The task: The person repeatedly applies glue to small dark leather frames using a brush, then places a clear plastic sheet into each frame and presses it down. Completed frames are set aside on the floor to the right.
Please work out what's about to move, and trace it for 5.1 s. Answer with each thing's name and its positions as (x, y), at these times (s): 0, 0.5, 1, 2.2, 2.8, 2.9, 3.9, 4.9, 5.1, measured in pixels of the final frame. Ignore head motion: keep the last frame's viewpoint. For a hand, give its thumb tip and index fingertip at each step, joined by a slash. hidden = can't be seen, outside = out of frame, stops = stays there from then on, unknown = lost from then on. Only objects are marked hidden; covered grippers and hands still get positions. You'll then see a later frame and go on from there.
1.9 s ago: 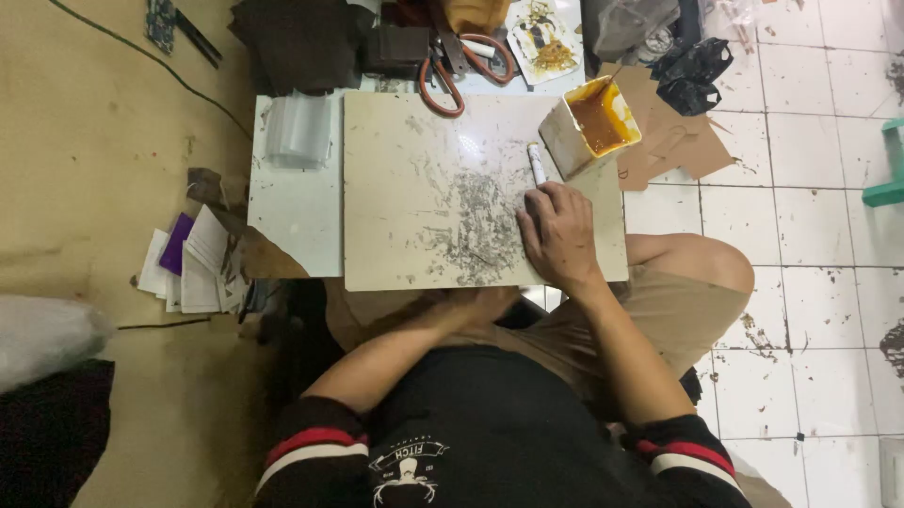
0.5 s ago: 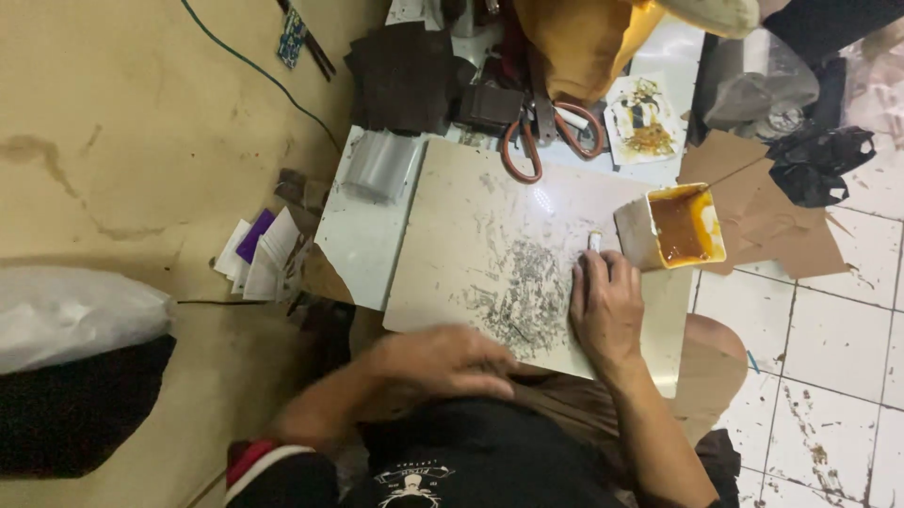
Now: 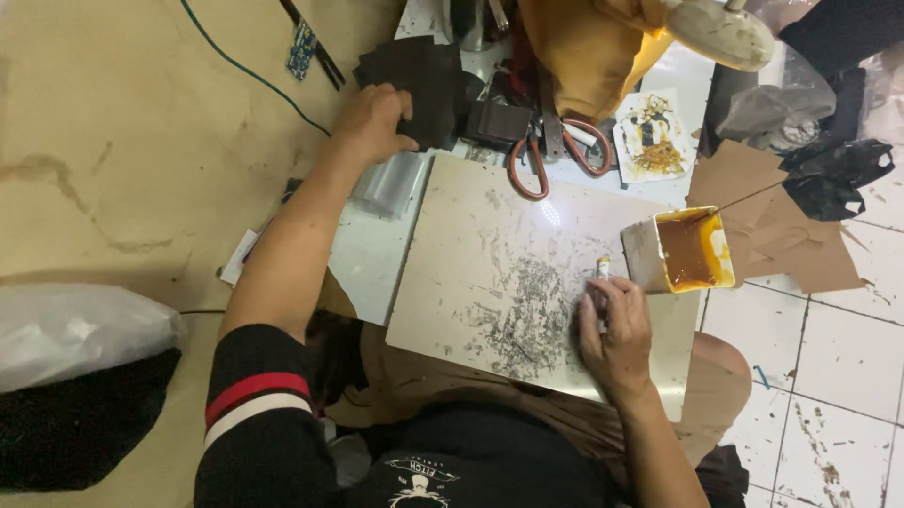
small white glue brush: (603, 272) (653, 310) (697, 247) (739, 361) (541, 264) (540, 265) (538, 329) (528, 318) (529, 332)
dark brown leather frame: (412, 99) (450, 111) (551, 301) (542, 297) (536, 294) (535, 295) (540, 298) (539, 310) (541, 312)
left hand: (413, 148)/(406, 119) (424, 93)/(433, 100) (561, 268)/(568, 270) (512, 285)/(517, 251) (506, 288)/(516, 258) (504, 288)/(514, 258) (508, 280)/(516, 259) (500, 315)/(491, 310) (499, 315)/(489, 308)
right hand: (586, 300)/(593, 282) (654, 314)/(662, 301) (706, 244)/(705, 233) (757, 351)/(764, 322) (540, 259)/(542, 253) (540, 257)/(542, 253) (540, 321)/(539, 314) (524, 312)/(524, 305) (534, 327)/(525, 320)

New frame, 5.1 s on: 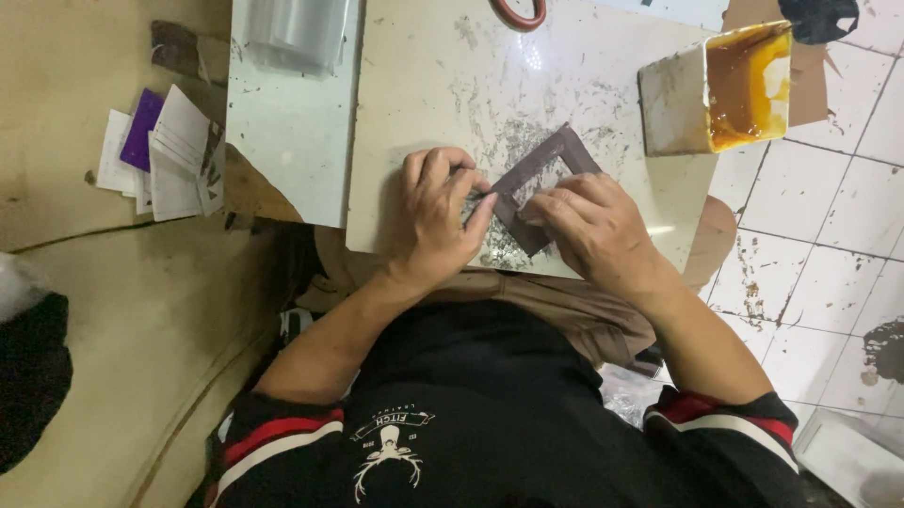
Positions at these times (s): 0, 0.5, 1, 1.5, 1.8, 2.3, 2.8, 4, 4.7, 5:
small white glue brush: (530, 214) (555, 239) (784, 90) (751, 87) (794, 102) (534, 163) (492, 149) (688, 260) (517, 171) (506, 161)
dark brown leather frame: (545, 189) (550, 190) (548, 191) (551, 258) (521, 189) (513, 185) (511, 187) (552, 230) (520, 193) (515, 192)
left hand: (491, 197)/(479, 191) (491, 198)/(480, 193) (499, 206)/(492, 191) (543, 234)/(590, 219) (542, 137)/(578, 96) (463, 151)/(461, 123) (462, 154)/(457, 139) (538, 228)/(528, 238) (476, 162)/(476, 143) (471, 155)/(473, 140)
right hand: (544, 213)/(531, 204) (562, 253)/(554, 244) (798, 81)/(806, 70) (760, 74)/(768, 68) (814, 88)/(808, 80) (542, 156)/(542, 143) (500, 139)/(508, 134) (712, 267)/(726, 238) (521, 170)/(526, 160) (503, 161)/(503, 152)

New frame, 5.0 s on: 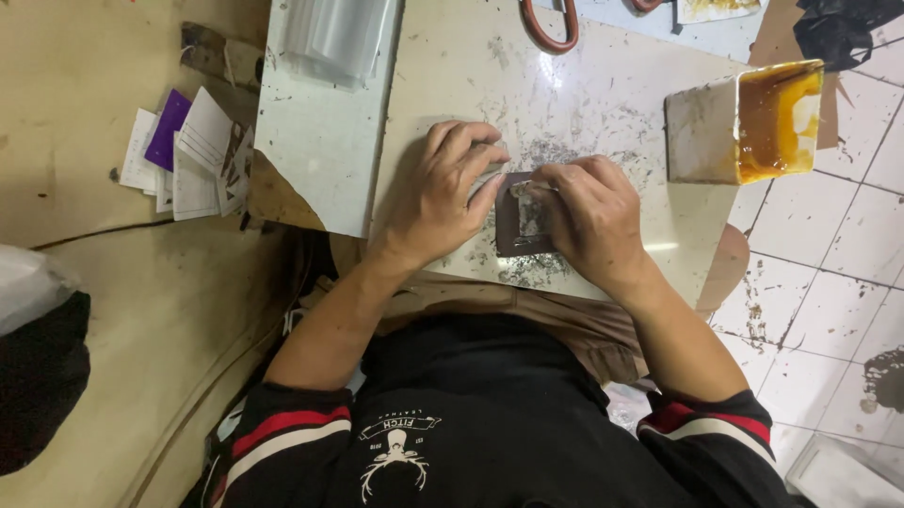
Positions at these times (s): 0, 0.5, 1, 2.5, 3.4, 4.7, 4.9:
small white glue brush: (537, 185) (518, 224) (664, 227) (698, 224) (662, 162) stops
clear plastic sheet: hidden hidden hidden hidden (349, 17) (547, 240) (547, 228)
left hand: (500, 176)/(504, 163) (495, 179)/(498, 164) (501, 178)/(502, 164) (507, 187)/(513, 178) (368, 58)/(350, 41) (520, 238)/(513, 239) (518, 224)/(506, 233)
right hand: (534, 185)/(535, 177) (526, 229)/(524, 219) (683, 235)/(702, 230) (712, 238)/(701, 238) (648, 202)/(650, 179) (578, 241)/(579, 244) (579, 229)/(580, 236)

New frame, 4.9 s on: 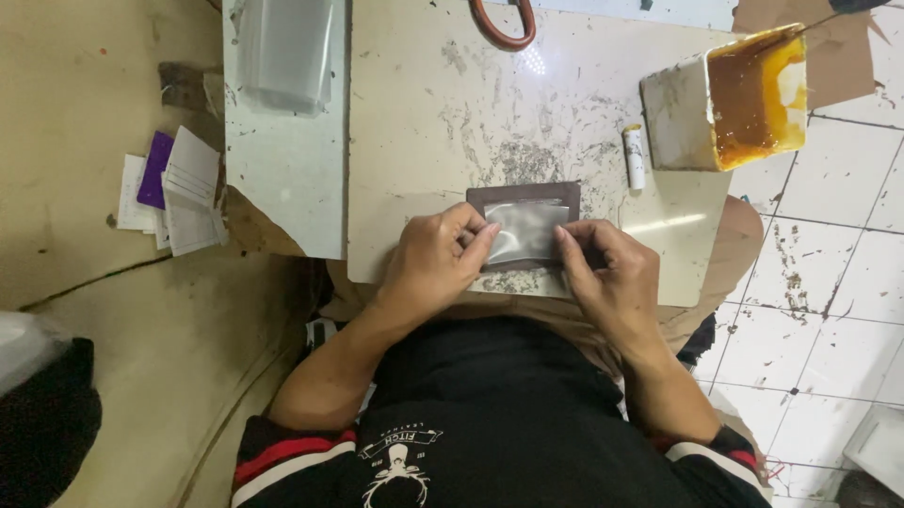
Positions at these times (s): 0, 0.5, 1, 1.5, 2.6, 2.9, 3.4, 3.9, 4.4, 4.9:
left hand: (494, 232)/(485, 241) (493, 226)/(480, 239) (495, 227)/(481, 240) (495, 225)/(480, 240) (494, 243)/(495, 214) (537, 250)/(537, 214) (521, 267)/(527, 256) (504, 290)/(502, 262) (492, 298)/(485, 263) (500, 259)/(490, 218)
right hand: (558, 231)/(560, 238) (554, 224)/(565, 236) (554, 224)/(565, 236) (552, 225)/(568, 237) (556, 198)/(603, 137) (558, 204)/(604, 133) (559, 252)/(596, 170) (531, 255)/(537, 162) (504, 226)/(497, 126) (498, 202)/(538, 121)

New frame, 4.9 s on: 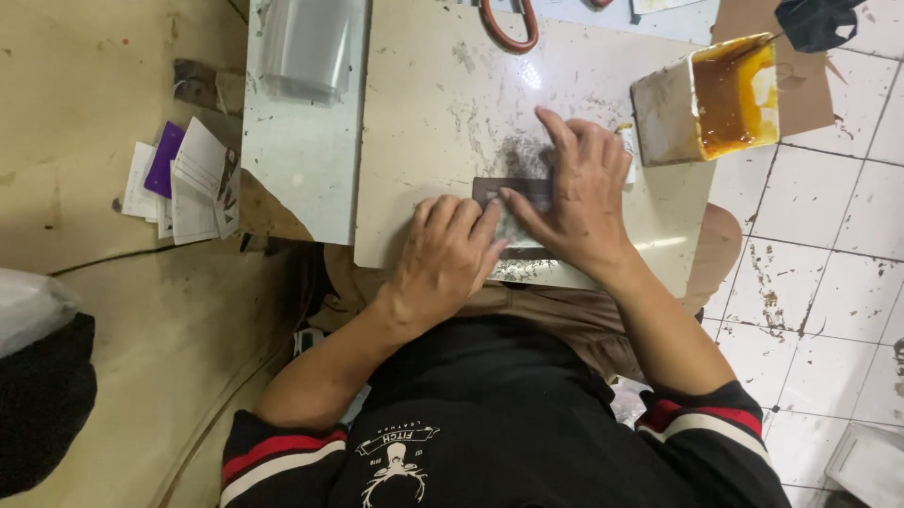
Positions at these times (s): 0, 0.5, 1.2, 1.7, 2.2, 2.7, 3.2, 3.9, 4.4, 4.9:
dark brown leather frame: (521, 219) (528, 220) (586, 245) outside (801, 230) (700, 150) (700, 150) hidden hidden hidden
clear plastic sheet: (518, 222) (528, 221) (586, 245) (901, 265) (801, 230) (700, 150) (700, 150) hidden hidden hidden
left hand: (504, 244)/(496, 204) (472, 199)/(466, 178) (595, 255)/(612, 245) (728, 288)/(724, 287) (697, 272)/(684, 273) (699, 276)/(687, 276) (709, 270)/(683, 273) (627, 266)/(635, 251) (598, 336)/(628, 232) (517, 272)/(547, 246)
right hand: (503, 189)/(544, 111) (540, 170)/(575, 105) (608, 262)/(592, 240) outside (862, 237)/(874, 243) (740, 221)/(744, 227) (892, 199)/(846, 198) (621, 334)/(592, 214) (668, 375)/(556, 206) (566, 190)/(574, 140)

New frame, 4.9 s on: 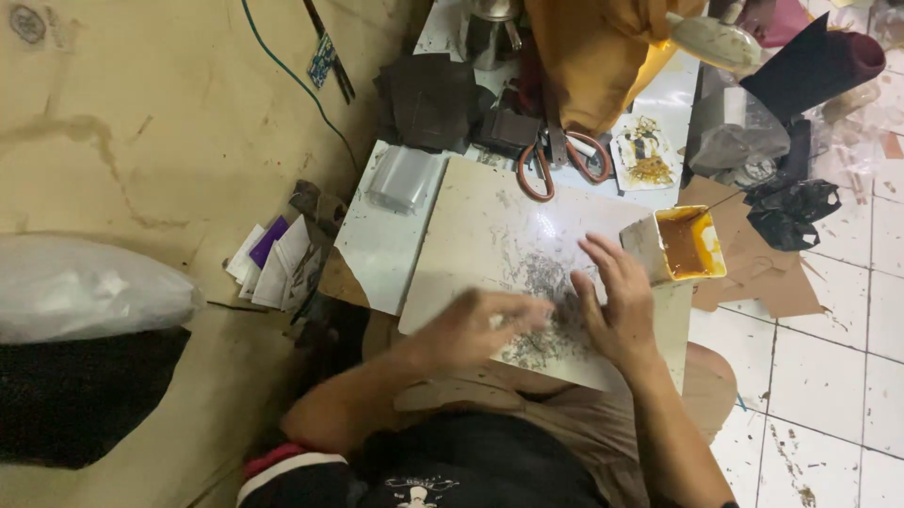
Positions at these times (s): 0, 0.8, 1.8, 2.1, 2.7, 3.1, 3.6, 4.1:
small white glue brush: (616, 281) (610, 279) (717, 256) (696, 235) (703, 245) (708, 241) (554, 266) (539, 263)
dark brown leather frame: hidden (436, 98) (557, 304) (547, 299) (546, 297) (545, 297) stops
left hand: (535, 324)/(559, 307) (436, 147)/(448, 128) (571, 264)/(596, 268) (553, 253)/(570, 242) (516, 265)/(516, 250) (517, 276)/(520, 250) (508, 278)/(513, 262) (506, 275)/(512, 263)
right hand: (574, 276)/(580, 242) (613, 308)/(605, 292) (730, 249)/(742, 239) (702, 229)/(705, 222) (709, 235)/(709, 230) (698, 260)/(697, 264) (562, 257)/(563, 247) (543, 256)/(547, 252)

